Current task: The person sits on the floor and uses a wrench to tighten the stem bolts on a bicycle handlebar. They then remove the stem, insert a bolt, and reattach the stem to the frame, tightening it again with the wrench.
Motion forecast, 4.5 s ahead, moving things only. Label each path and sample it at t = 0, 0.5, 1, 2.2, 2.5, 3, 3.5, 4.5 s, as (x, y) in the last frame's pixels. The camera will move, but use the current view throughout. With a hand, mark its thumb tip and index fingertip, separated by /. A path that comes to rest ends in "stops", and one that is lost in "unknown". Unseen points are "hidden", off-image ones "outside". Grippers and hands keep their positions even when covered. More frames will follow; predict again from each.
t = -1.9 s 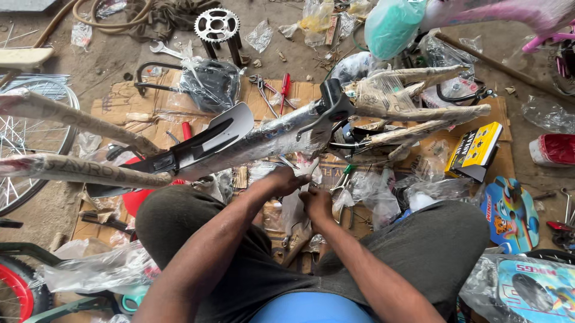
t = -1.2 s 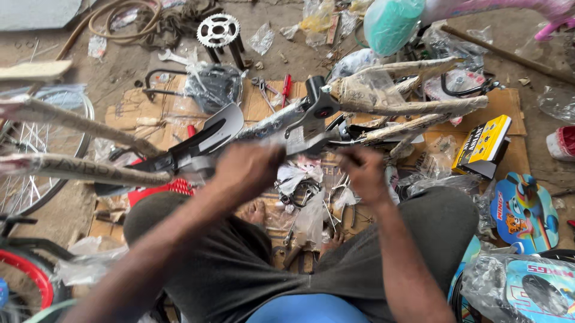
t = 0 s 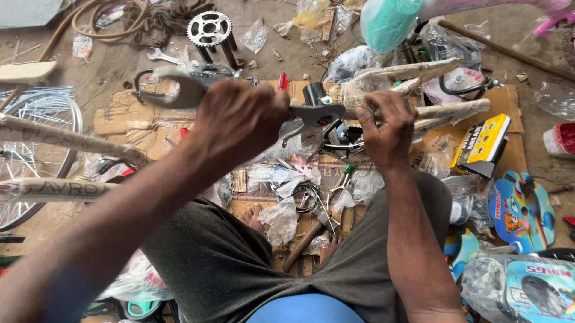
large flat double-ended wrench: (243, 101) (244, 84) (239, 98) (240, 124) (245, 101) (242, 99) (233, 99) hidden
paper-wrapped bicycle frame with fork: (270, 144) (275, 138) (276, 138) (276, 133) (277, 140) (279, 136) (274, 136) (255, 139)
left hand: (274, 98)/(256, 117) (275, 99)/(256, 110) (268, 99)/(253, 115) (267, 127)/(252, 137) (275, 104)/(258, 122) (267, 98)/(251, 113) (274, 95)/(249, 122) (296, 117)/(296, 113)
right hand: (360, 106)/(369, 98) (361, 105)/(367, 99) (361, 106)/(366, 100) (356, 106)/(366, 96) (355, 109)/(366, 98) (357, 114)/(367, 100) (357, 114)/(368, 100) (166, 141)/(156, 119)

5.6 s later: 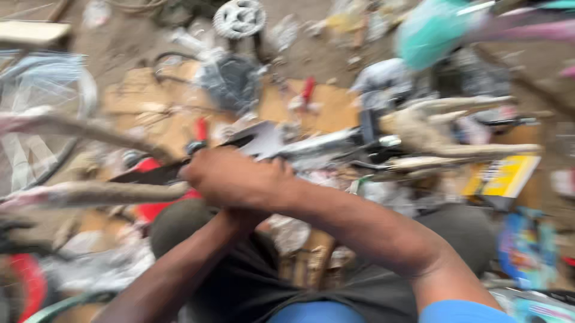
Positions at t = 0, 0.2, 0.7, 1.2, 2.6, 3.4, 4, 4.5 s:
large flat double-ended wrench: hidden (251, 171) (260, 167) (357, 198) (357, 160) (357, 159) (364, 180) (397, 183)
paper-wrapped bicycle frame with fork: (310, 151) (312, 150) (312, 150) (312, 150) (301, 151) (299, 144) (300, 141) (304, 139)
left hand: (291, 180)/(285, 162) (287, 188)/(275, 172) (270, 168)/(256, 174) (362, 191)/(353, 156) (356, 158)/(337, 121) (362, 157)/(334, 117) (339, 148)/(329, 115) (336, 163)/(325, 135)
right hand: (201, 202)/(201, 201) (214, 248)/(208, 236) (308, 242)/(311, 221) (347, 209)/(340, 209) (360, 163)/(335, 164) (362, 163)/(335, 169) (356, 183)/(346, 186) (390, 153)/(370, 151)

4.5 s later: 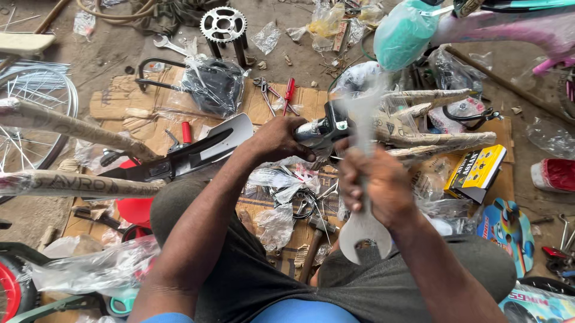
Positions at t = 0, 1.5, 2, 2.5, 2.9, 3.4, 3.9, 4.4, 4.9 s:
large flat double-ended wrench: (364, 175) (345, 99) (338, 92) (405, 176) (309, 210) (306, 226) (306, 238) (323, 238) (316, 237)
paper-wrapped bicycle frame with fork: (283, 139) (277, 142) (269, 142) (281, 151) (290, 145) (291, 142) (270, 153) (278, 142) (286, 146)
left hand: (313, 161)/(303, 136) (311, 150)/(306, 120) (302, 149)/(299, 112) (284, 125)/(284, 108) (319, 146)/(305, 125) (317, 149)/(304, 128) (286, 143)/(294, 114) (280, 132)/(287, 114) (288, 129)/(293, 111)
right hand: (356, 147)/(338, 146) (368, 151)/(358, 114) (366, 129)/(339, 89) (397, 184)/(391, 155) (311, 227)/(305, 195) (298, 214)/(293, 207) (300, 217)/(294, 215) (324, 210)/(325, 205) (319, 216)/(311, 213)

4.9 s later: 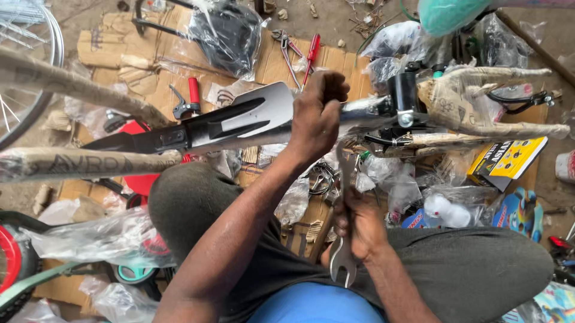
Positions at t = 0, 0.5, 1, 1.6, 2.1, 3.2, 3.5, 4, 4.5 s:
large flat double-ended wrench: (344, 215) (351, 222) (373, 200) (423, 149) (372, 168) (312, 99) (304, 91) (313, 87) (307, 98)
paper-wrapped bicycle frame with fork: (328, 117) (329, 114) (331, 112) (327, 117) (319, 123) (321, 124) (320, 126) (323, 124) (319, 122)
left hand: (332, 96)/(341, 75) (333, 95)/(343, 73) (337, 97)/(345, 78) (377, 146)/(367, 90) (356, 155)/(338, 114) (341, 94)/(318, 104) (347, 97)/(309, 106) (347, 84)/(319, 101) (357, 105)/(316, 112)
right hand: (350, 194)/(339, 189) (351, 199)/(339, 199) (381, 175)/(363, 171) (420, 154)/(423, 160) (373, 169)/(364, 163) (405, 143)/(406, 138) (397, 147)/(400, 141) (392, 145)/(394, 141) (402, 115)/(411, 70)

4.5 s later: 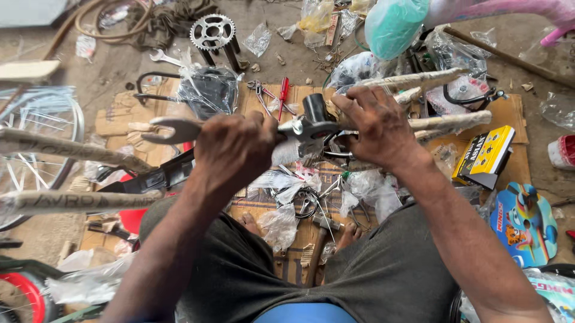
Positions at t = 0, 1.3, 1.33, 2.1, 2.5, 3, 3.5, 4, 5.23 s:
large flat double-ended wrench: (241, 131) (248, 157) (247, 156) (242, 139) (234, 167) (234, 210) (283, 219) (277, 189) (277, 189)
paper-wrapped bicycle frame with fork: (268, 148) (274, 141) (273, 141) (267, 148) (269, 151) (270, 127) (266, 144) (252, 146) (255, 152)
left hand: (284, 131)/(253, 141) (264, 147)/(259, 145) (264, 147)/(259, 144) (242, 145)/(236, 152) (241, 179)/(229, 184) (226, 201)/(237, 182) (288, 221)/(291, 215) (279, 137)/(262, 135) (300, 126)/(297, 114)
right hand: (341, 132)/(334, 95) (337, 125)/(335, 102) (337, 126)/(335, 102) (360, 138)/(352, 95) (344, 146)/(343, 104) (353, 146)/(346, 98) (363, 121)/(353, 87) (308, 155)/(316, 150) (298, 154)/(297, 160)

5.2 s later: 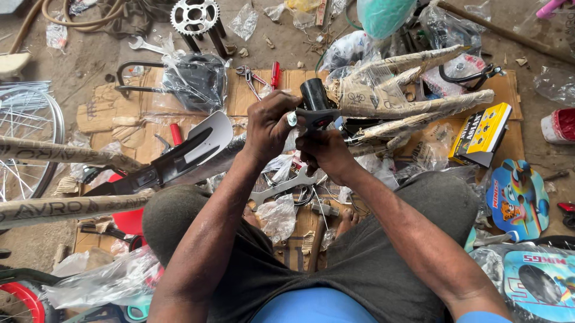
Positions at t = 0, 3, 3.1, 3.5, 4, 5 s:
paper-wrapped bicycle frame with fork: (256, 144) (242, 128) (240, 128) (242, 127) (242, 131) (223, 134)
small crumpled clear plastic bag: (277, 217) (277, 217) (277, 217) (277, 217) (277, 217) (312, 227)
larger clear plastic bag: (373, 170) (349, 156) (343, 158) (297, 150) (274, 160) (274, 160)
left hand: (302, 114)/(297, 102) (277, 122)/(264, 106) (277, 122)/(264, 106) (274, 125)/(258, 110) (285, 123)/(271, 111) (256, 143)/(245, 125)
right hand: (298, 143)/(298, 150) (355, 158)/(356, 151) (341, 168)/(343, 161) (310, 176)/(307, 168) (305, 188)/(298, 184) (320, 210)/(319, 209)

